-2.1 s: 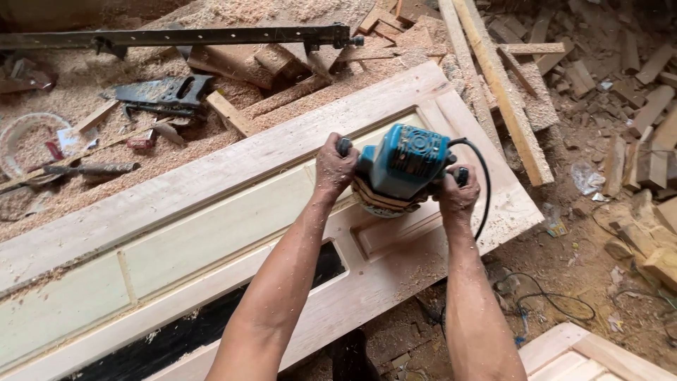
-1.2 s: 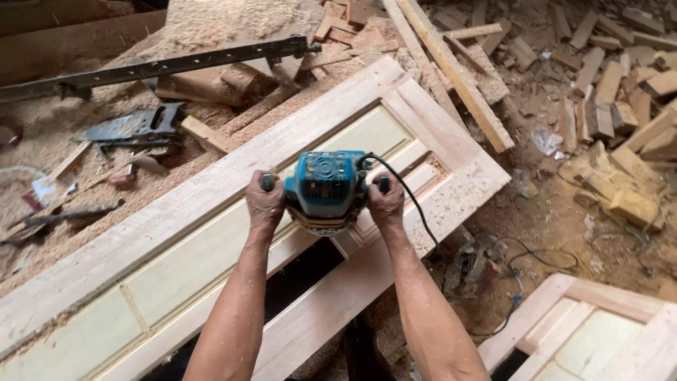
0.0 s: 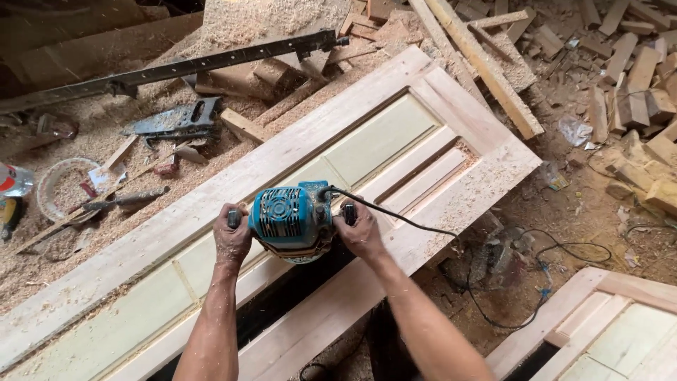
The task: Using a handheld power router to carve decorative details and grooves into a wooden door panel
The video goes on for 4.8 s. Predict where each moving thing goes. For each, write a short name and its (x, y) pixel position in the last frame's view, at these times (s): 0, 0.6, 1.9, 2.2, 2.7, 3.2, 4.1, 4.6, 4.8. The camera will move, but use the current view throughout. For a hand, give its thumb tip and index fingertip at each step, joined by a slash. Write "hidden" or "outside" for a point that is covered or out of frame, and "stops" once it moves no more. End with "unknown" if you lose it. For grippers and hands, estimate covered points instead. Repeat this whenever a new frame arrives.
blue power router: (290, 219) (291, 221) (256, 264) (227, 286) (182, 315) (150, 340) (111, 370) (74, 379) outside
left hand: (250, 221)/(251, 215) (248, 217)/(248, 218) (215, 258)/(210, 255) (188, 282)/(184, 278) (147, 318)/(143, 312) (112, 349)/(108, 342) outside outside outside
right hand: (336, 223)/(341, 212) (391, 271)/(391, 273) (305, 249)/(305, 244) (280, 266)/(282, 259) (235, 284)/(240, 278) (203, 305)/(204, 298) (162, 331)/(156, 325) (123, 345)/(115, 340) (99, 358)/(92, 353)

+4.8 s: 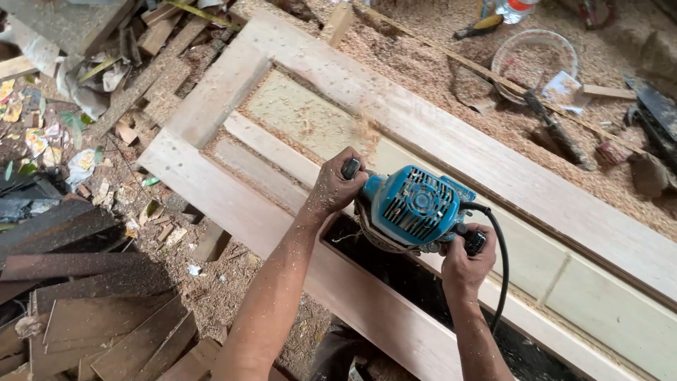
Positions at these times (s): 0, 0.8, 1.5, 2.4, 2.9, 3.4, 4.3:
blue power router: (413, 208) (350, 157) (298, 114) (246, 76) (240, 75) (263, 43) (284, 18)
left hand: (364, 176)/(365, 170) (299, 135)/(299, 129) (247, 107)/(247, 104) (201, 78)/(198, 80) (190, 82)/(186, 81) (216, 69)/(205, 64) (233, 43)/(223, 40)
right hand: (458, 238)/(462, 230) (394, 175)/(398, 169) (341, 123)/(345, 117) (292, 80)/(291, 72) (282, 70)/(284, 65) (299, 33)/(303, 24) (329, 13)/(328, 1)

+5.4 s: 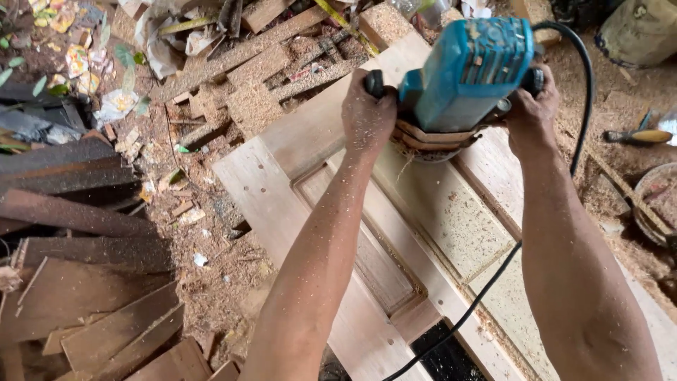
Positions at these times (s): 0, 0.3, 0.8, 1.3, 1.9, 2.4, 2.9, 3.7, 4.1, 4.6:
blue power router: (463, 85) (485, 97) (506, 121) (536, 152) (572, 207) (609, 257) (654, 314) outside outside outside
left hand: (386, 93)/(375, 85) (404, 109)/(391, 96) (422, 121)/(409, 116) (455, 153)/(440, 144) (488, 194)/(472, 187) (525, 233)/(507, 224) (559, 280)/(543, 267) outside/(624, 370) outside outside
right hand: (500, 80)/(515, 68) (518, 90)/(532, 74) (553, 116)/(557, 104) (571, 132)/(572, 125) (607, 191)/(612, 176) (656, 252)/(664, 228) outside outside outside outside

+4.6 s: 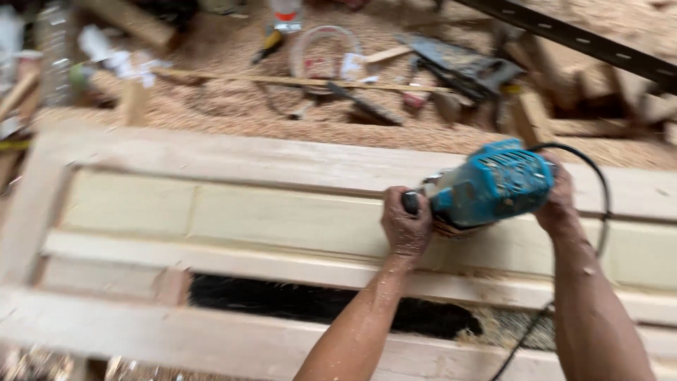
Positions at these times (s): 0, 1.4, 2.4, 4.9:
blue power router: (487, 188) outside outside outside
left hand: (416, 195)/(407, 194) (649, 212)/(638, 207) outside (650, 267)/(634, 249)
right hand: (517, 176)/(522, 153) outside outside outside

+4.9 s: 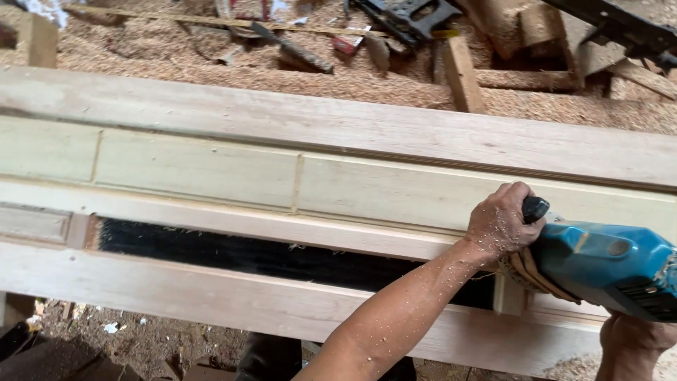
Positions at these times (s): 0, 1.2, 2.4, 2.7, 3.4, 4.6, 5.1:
blue power router: (598, 267) (300, 201) (78, 152) (58, 153) outside outside outside
left hand: (540, 219)/(531, 202) (232, 182)/(225, 179) (27, 155)/(27, 152) outside outside outside outside
right hand: (650, 286)/(655, 272) (344, 202)/(356, 188) (114, 146)/(115, 143) (110, 145)/(110, 142) (21, 147)/(24, 143) outside (7, 84)/(12, 78)

